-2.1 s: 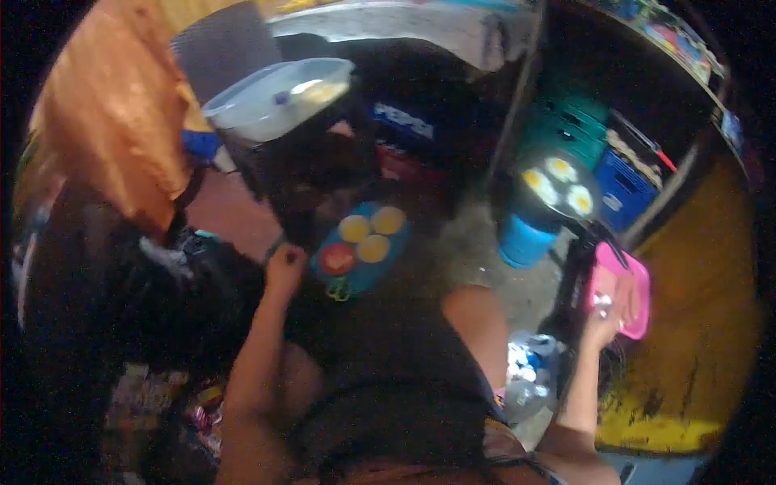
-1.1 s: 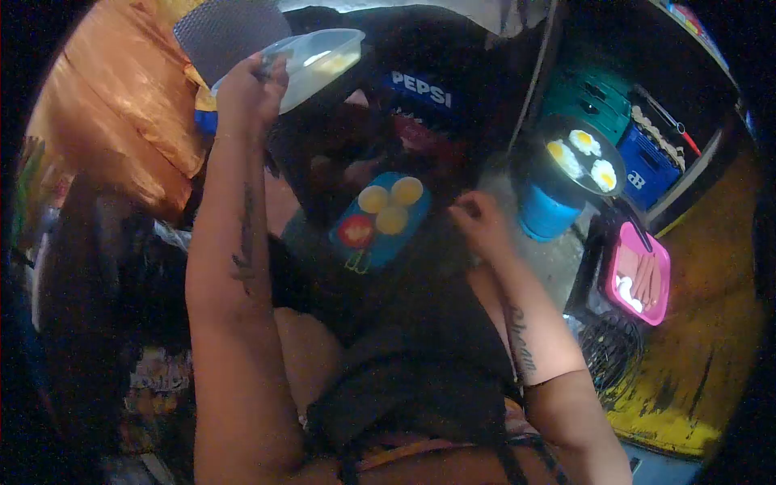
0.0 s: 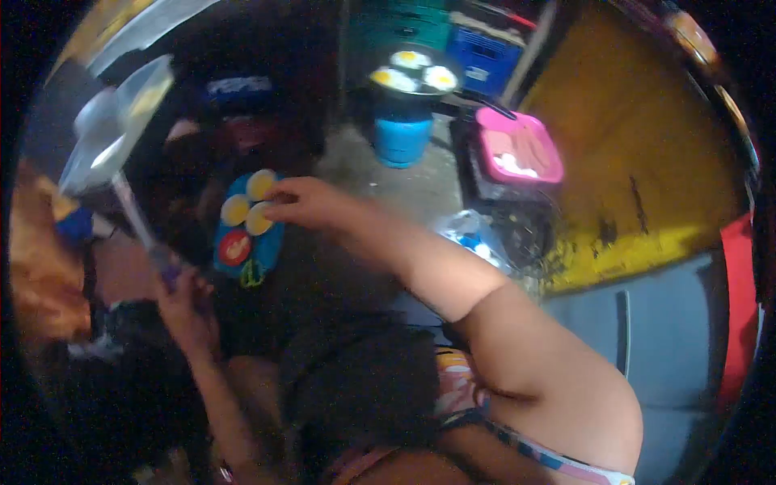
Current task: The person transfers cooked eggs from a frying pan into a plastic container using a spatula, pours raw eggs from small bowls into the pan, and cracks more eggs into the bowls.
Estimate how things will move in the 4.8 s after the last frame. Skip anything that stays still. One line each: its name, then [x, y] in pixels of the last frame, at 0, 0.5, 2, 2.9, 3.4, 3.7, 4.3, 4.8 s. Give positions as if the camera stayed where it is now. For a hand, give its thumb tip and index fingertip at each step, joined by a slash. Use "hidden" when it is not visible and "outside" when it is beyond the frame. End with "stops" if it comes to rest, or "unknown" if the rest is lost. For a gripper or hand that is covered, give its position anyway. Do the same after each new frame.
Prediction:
metal spatula with purple handle: [129, 200] [176, 172] [180, 247] [118, 231] [131, 209] [124, 209] [120, 242] [128, 233]
left hand: [183, 268]/[176, 260] [220, 259]/[205, 244] [249, 320]/[219, 302] [174, 276]/[147, 276] [189, 242]/[174, 243] [168, 247]/[161, 245] [153, 282]/[137, 278] [158, 286]/[144, 281]
right hand: [267, 215]/[264, 198] [215, 238]/[218, 210] [193, 312]/[168, 291] [208, 263]/[202, 275] [229, 255]/[219, 269] [241, 255]/[232, 238] [238, 232]/[237, 221] [230, 250]/[236, 239]

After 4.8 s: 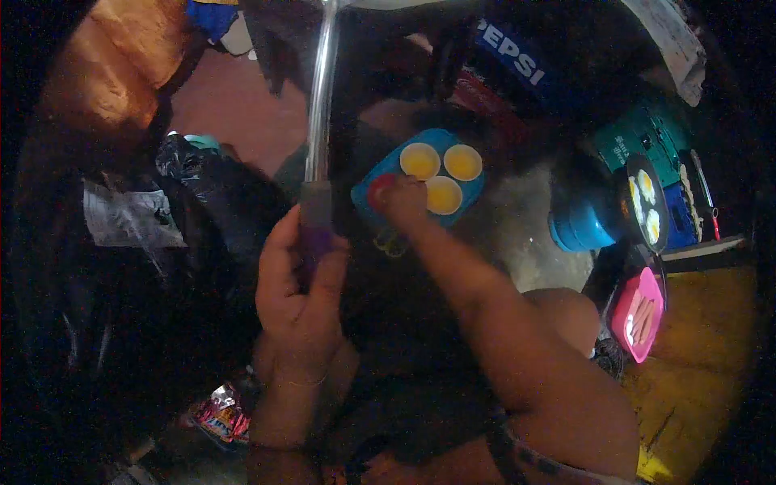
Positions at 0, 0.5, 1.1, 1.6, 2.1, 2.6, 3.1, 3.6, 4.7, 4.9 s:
metal spatula with purple handle: [321, 103] [340, 102] [343, 106] [360, 105] [370, 105] [394, 114] [453, 158] [564, 187] [668, 220] [677, 224]
left hand: [337, 252]/[302, 210] [347, 243]/[315, 200] [354, 239]/[323, 198] [363, 239]/[332, 196] [371, 238]/[341, 193] [378, 243]/[357, 201] [411, 274]/[398, 234] [515, 280]/[508, 253] [657, 218]/[658, 208] [655, 222]/[657, 211]
right hand: [381, 199]/[395, 192] [428, 167]/[431, 156] [388, 191]/[396, 189] [468, 164]/[476, 157] [382, 195]/[395, 189] [433, 187]/[448, 184] [432, 196]/[442, 182] [561, 280]/[561, 267] [528, 275]/[528, 240] [535, 284]/[535, 247]

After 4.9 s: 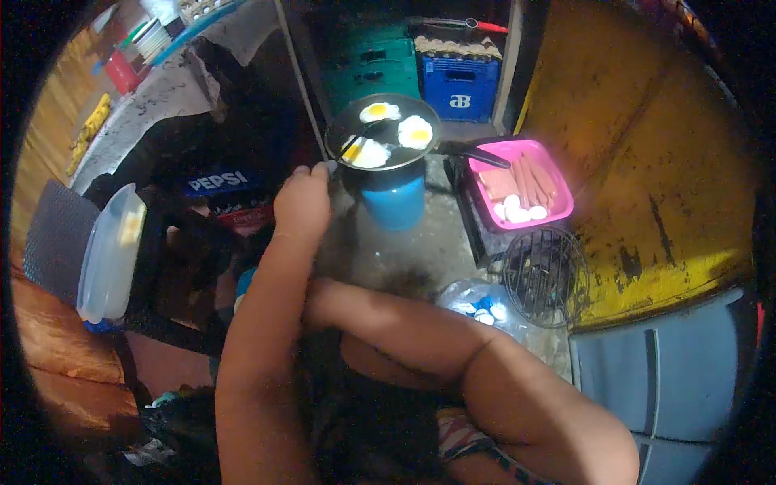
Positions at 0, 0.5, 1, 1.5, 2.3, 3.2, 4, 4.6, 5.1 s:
metal spatula with purple handle: [353, 142] [333, 130] [331, 135] [339, 139] [344, 127] [321, 163] [313, 140] [312, 170] [352, 173]
left hand: [319, 185]/[318, 172] [321, 169]/[311, 160] [321, 177]/[311, 168] [332, 175]/[330, 174] [334, 158]/[329, 162] [269, 203]/[269, 174] [271, 188]/[277, 161] [278, 212]/[280, 186] [318, 201]/[329, 180]
right hand: [297, 331]/[288, 306] [299, 337]/[296, 312] [293, 347]/[288, 326] [295, 347]/[290, 326] [300, 344]/[296, 323] [303, 346]/[298, 324] [302, 348]/[297, 327] [287, 336]/[284, 317] [291, 341]/[283, 322]

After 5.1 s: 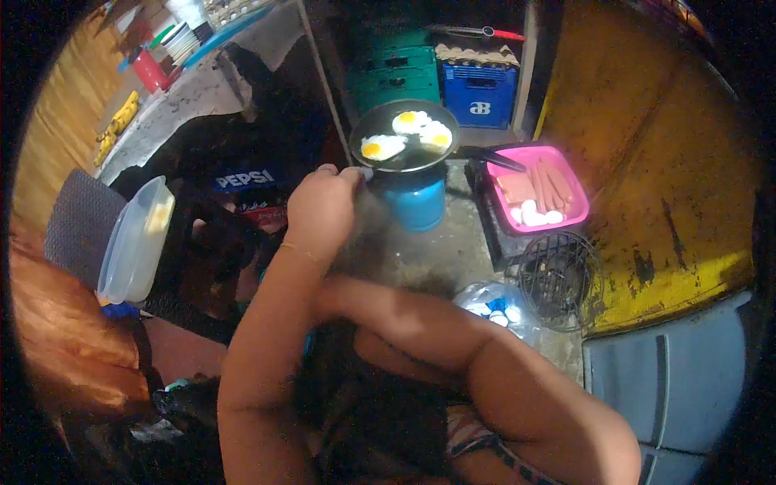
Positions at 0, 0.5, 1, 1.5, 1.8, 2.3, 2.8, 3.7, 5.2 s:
metal spatula with purple handle: [373, 171] [377, 168] [356, 170] [344, 167] [341, 180] [234, 303] [241, 330] [241, 320] [358, 141]
clear plastic container: [143, 240] [143, 240] [143, 240] [143, 240] [143, 240] [143, 240] [144, 242] [372, 278] [514, 241]
left hand: [342, 195]/[353, 177] [343, 195]/[357, 171] [320, 201]/[326, 184] [318, 204]/[312, 179] [330, 221]/[324, 204] [247, 348]/[252, 345] [259, 364]/[250, 351] [267, 376]/[269, 369] [330, 147]/[326, 145]
right hand: [309, 330]/[303, 312] [309, 337]/[297, 313] [316, 336]/[312, 316] [305, 327]/[300, 310] [306, 323]/[299, 306] [246, 350]/[239, 337] [127, 255]/[135, 252] [455, 369]/[443, 279] [564, 298]/[569, 246]

